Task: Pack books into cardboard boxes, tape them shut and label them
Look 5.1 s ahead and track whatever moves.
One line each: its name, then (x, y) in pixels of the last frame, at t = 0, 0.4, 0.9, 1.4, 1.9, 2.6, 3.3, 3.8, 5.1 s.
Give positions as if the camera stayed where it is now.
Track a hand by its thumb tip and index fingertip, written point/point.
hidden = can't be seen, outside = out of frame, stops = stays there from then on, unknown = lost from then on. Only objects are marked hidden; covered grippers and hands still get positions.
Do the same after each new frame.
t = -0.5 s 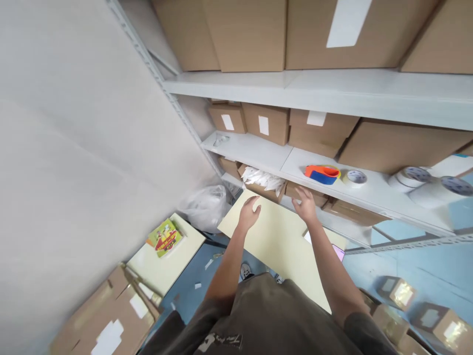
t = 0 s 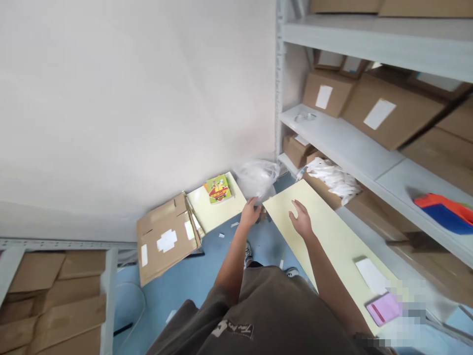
green and red picture book: (218, 188) (218, 188) (217, 188) (215, 192) (209, 174) (305, 184) (355, 207) (339, 194) (356, 204)
left hand: (259, 207)/(260, 197) (221, 201)/(220, 194) (215, 204)/(214, 200) (210, 203)/(210, 203) (197, 190)/(201, 186) (278, 190)/(286, 179) (331, 215)/(340, 205) (313, 195)/(332, 188) (327, 202)/(342, 194)
right hand: (291, 211)/(291, 200) (243, 198)/(241, 189) (229, 199)/(227, 193) (226, 200)/(224, 194) (219, 184)/(222, 179) (306, 208)/(314, 201) (335, 223)/(347, 219) (331, 216)/(348, 212) (355, 229)/(378, 223)

